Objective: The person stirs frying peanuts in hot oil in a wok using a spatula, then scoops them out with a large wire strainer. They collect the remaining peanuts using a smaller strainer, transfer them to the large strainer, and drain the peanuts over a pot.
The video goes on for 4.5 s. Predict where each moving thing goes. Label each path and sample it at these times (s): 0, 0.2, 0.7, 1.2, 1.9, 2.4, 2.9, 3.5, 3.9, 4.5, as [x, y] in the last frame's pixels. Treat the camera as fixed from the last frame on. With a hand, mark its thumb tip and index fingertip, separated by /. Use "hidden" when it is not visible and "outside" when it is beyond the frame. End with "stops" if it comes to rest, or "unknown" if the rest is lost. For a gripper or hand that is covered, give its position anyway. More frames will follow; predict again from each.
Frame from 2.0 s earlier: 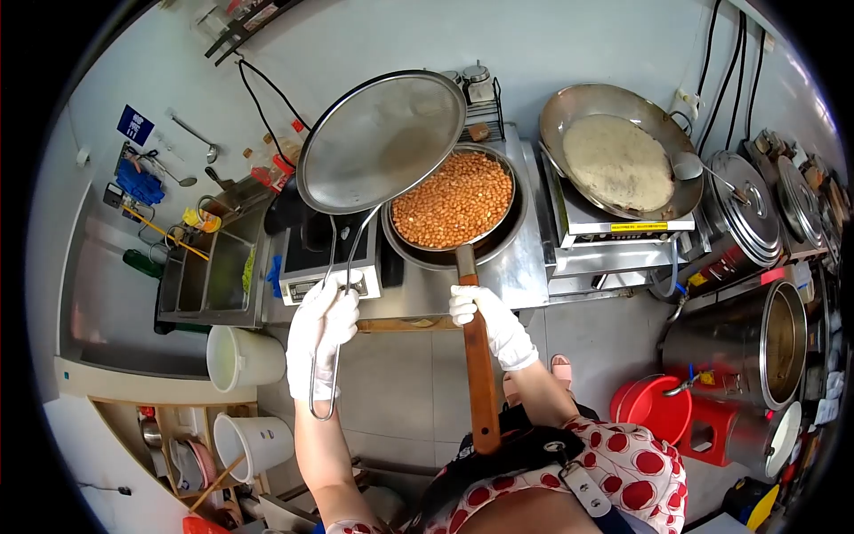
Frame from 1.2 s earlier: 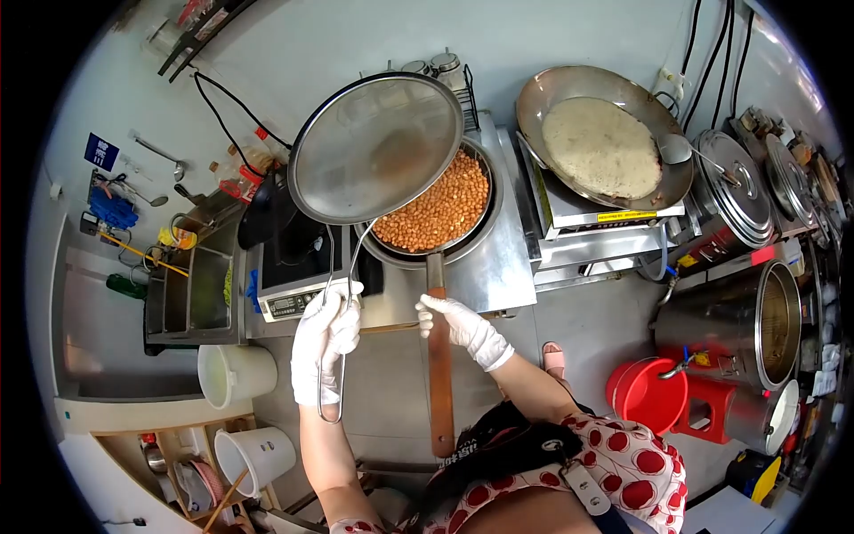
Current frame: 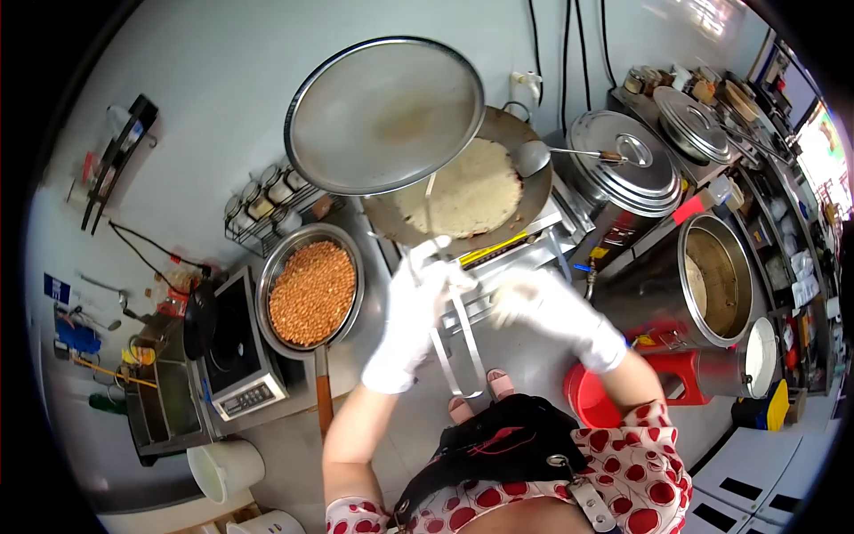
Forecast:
fine mesh strainer with wire handle: [384, 117] [390, 117] [394, 136] [425, 155] [473, 161] [470, 160] [456, 166] [448, 156] [448, 154] [435, 154]
long metal spatula: [568, 152] [568, 152] [567, 152] [567, 158] [594, 113] [602, 123] [598, 131] [591, 159] [573, 154] [567, 151]
left hand: [440, 265]/[439, 243] [390, 239]/[398, 236] [364, 226]/[362, 225] [387, 256]/[394, 254] [491, 246]/[499, 246] [478, 246]/[488, 248] [458, 263]/[467, 268] [445, 261]/[454, 266] [451, 256]/[460, 262] [456, 251]/[466, 259]
right hand: [503, 289]/[501, 281] [593, 179]/[603, 164] [604, 162]/[608, 137] [606, 170]/[609, 160] [631, 166]/[639, 160] [638, 181]/[645, 178] [630, 183]/[638, 176] [627, 184]/[630, 171] [609, 166]/[611, 154] [601, 156]/[605, 146]

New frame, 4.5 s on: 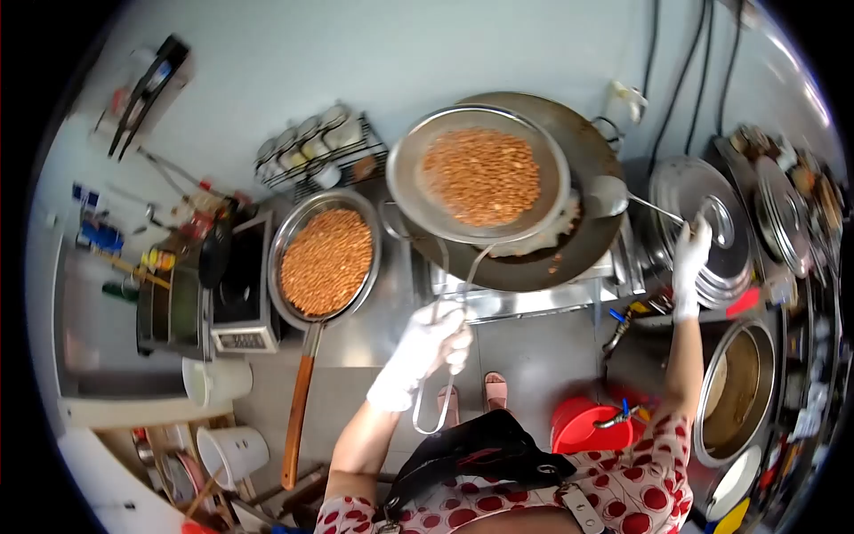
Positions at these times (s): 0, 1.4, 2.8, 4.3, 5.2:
large wire strainer with wooden handle: [326, 262] [326, 262] [326, 262] [329, 263] [289, 241]
fine mesh strainer with wire handle: [478, 175] [332, 376] [307, 411] [463, 203] [504, 195]
left hand: [462, 309]/[473, 318] [330, 512]/[334, 511] outside [314, 365]/[318, 369] [286, 374]/[292, 380]
right hand: [682, 226]/[691, 216] [307, 388]/[311, 360] [273, 408]/[281, 373] [502, 326]/[496, 317] [539, 309]/[527, 302]

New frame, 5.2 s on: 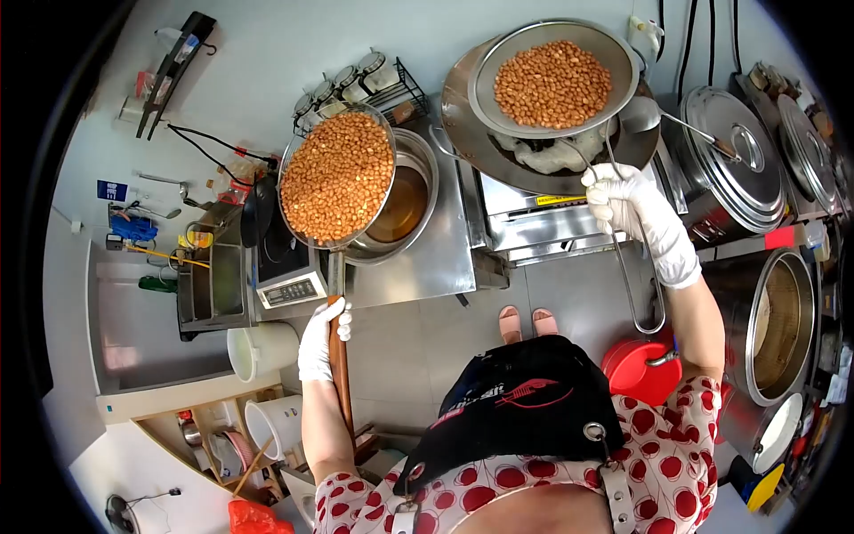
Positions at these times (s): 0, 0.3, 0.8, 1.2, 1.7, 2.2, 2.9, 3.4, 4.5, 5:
large wire strainer with wooden handle: [336, 178] [333, 175] [341, 177] [351, 183] [358, 199] [352, 205] [352, 198] stops
fine mesh strainer with wire handle: [554, 80] [573, 85] [569, 83] [565, 87] [374, 95] [318, 150] [297, 150] [294, 133] [580, 58] [553, 92]
left hand: [341, 298]/[347, 306] [344, 299]/[349, 307] [350, 301]/[354, 308] [359, 302]/[362, 311] stops
right hand: [602, 182]/[589, 181] [618, 186]/[606, 185] [620, 190]/[610, 189] [618, 191]/[608, 186] [479, 197]/[475, 196] [402, 215]/[400, 218] [404, 182]/[410, 184] [412, 169]/[414, 174] [637, 152]/[641, 158] [565, 189]/[563, 191]

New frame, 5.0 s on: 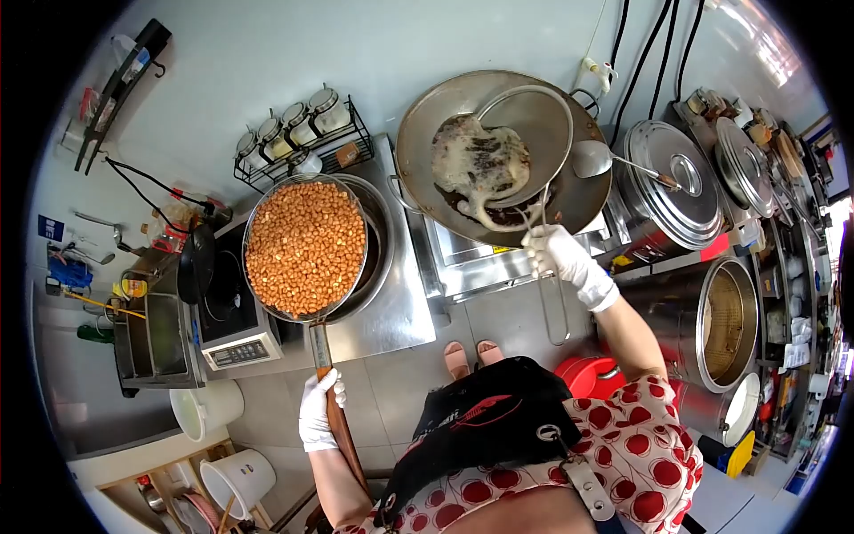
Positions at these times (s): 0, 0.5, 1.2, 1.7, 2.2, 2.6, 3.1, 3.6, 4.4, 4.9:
large wire strainer with wooden handle: [306, 248] [307, 249] [310, 256] [309, 257] [300, 261] [302, 258] [295, 264] [291, 276] [296, 268] [297, 262]
fine mesh strainer with wire handle: [518, 147] [497, 145] [544, 106] [540, 106] [514, 112] [517, 111] [387, 138] [257, 226] [239, 202] [277, 155]
right hand: [527, 243]/[525, 245] [508, 233]/[505, 232] [569, 212]/[568, 213] [573, 220]/[566, 220] [561, 220]/[555, 223] [562, 223]/[557, 224] [496, 272]/[495, 277] [380, 301]/[380, 306] [365, 263]/[372, 261] [412, 253]/[409, 260]

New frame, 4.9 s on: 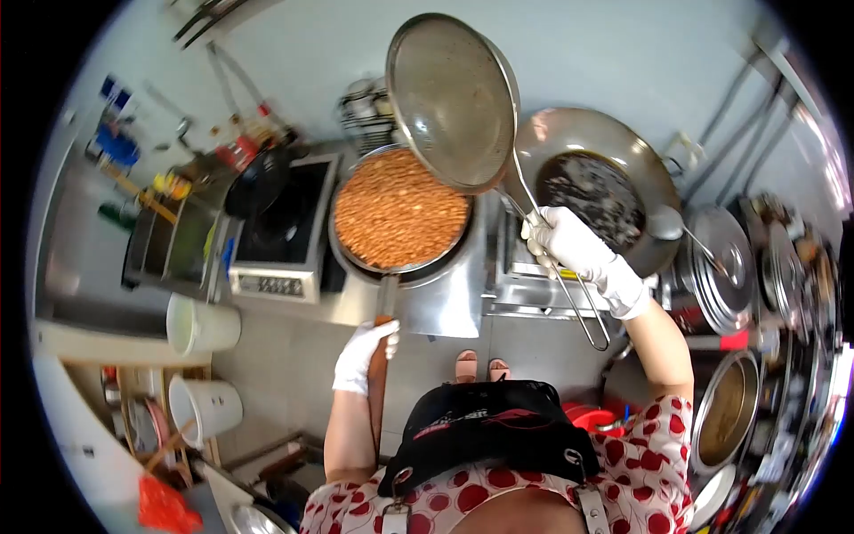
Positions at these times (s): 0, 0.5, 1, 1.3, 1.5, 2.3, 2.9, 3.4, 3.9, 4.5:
fine mesh strainer with wire handle: [452, 104] [646, 149] [629, 180] [607, 182] [599, 174] [596, 173] [598, 148] [470, 110] [368, 147] [374, 141]
right hand: [536, 234]/[531, 239] [669, 245]/[666, 247] [639, 271]/[637, 275] [604, 268]/[603, 270] [597, 261]/[596, 262] [599, 266]/[599, 268] [612, 254]/[610, 252] [541, 240]/[536, 243] [479, 248]/[481, 255] [495, 244]/[494, 245]

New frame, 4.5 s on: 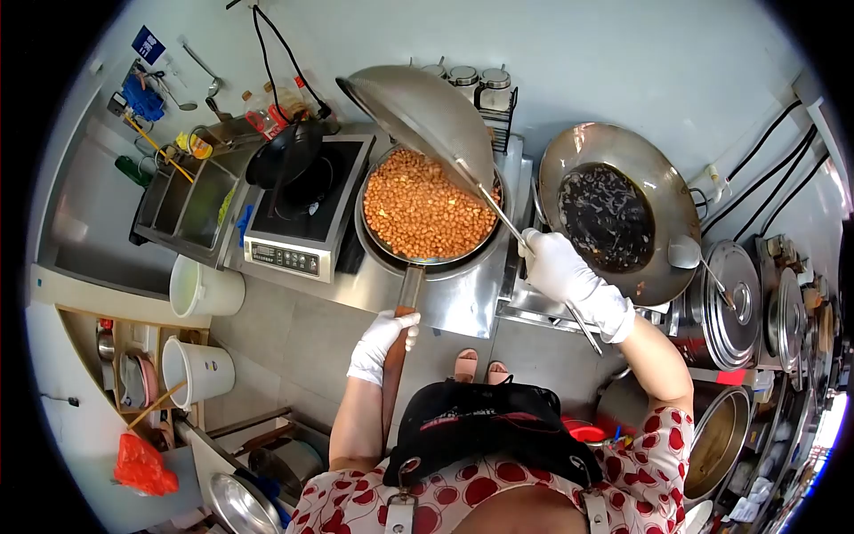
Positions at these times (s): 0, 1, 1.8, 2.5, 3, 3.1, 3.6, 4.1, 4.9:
large wire strainer with wooden handle: [430, 206] [448, 199] [446, 198] [443, 200] [435, 201] [434, 201] [427, 202] [431, 202] [441, 203]
fine mesh strainer with wire handle: [420, 128] [672, 184] [634, 191] [639, 174] [591, 116] [543, 104] [464, 110] [471, 117] [671, 176]
right hand: [529, 251]/[527, 252] [677, 276]/[676, 281] [609, 275]/[608, 276] [624, 278]/[622, 279] [608, 260]/[603, 265] [581, 253]/[576, 258] [545, 234]/[539, 237] [546, 245]/[541, 246] [676, 270]/[675, 273]

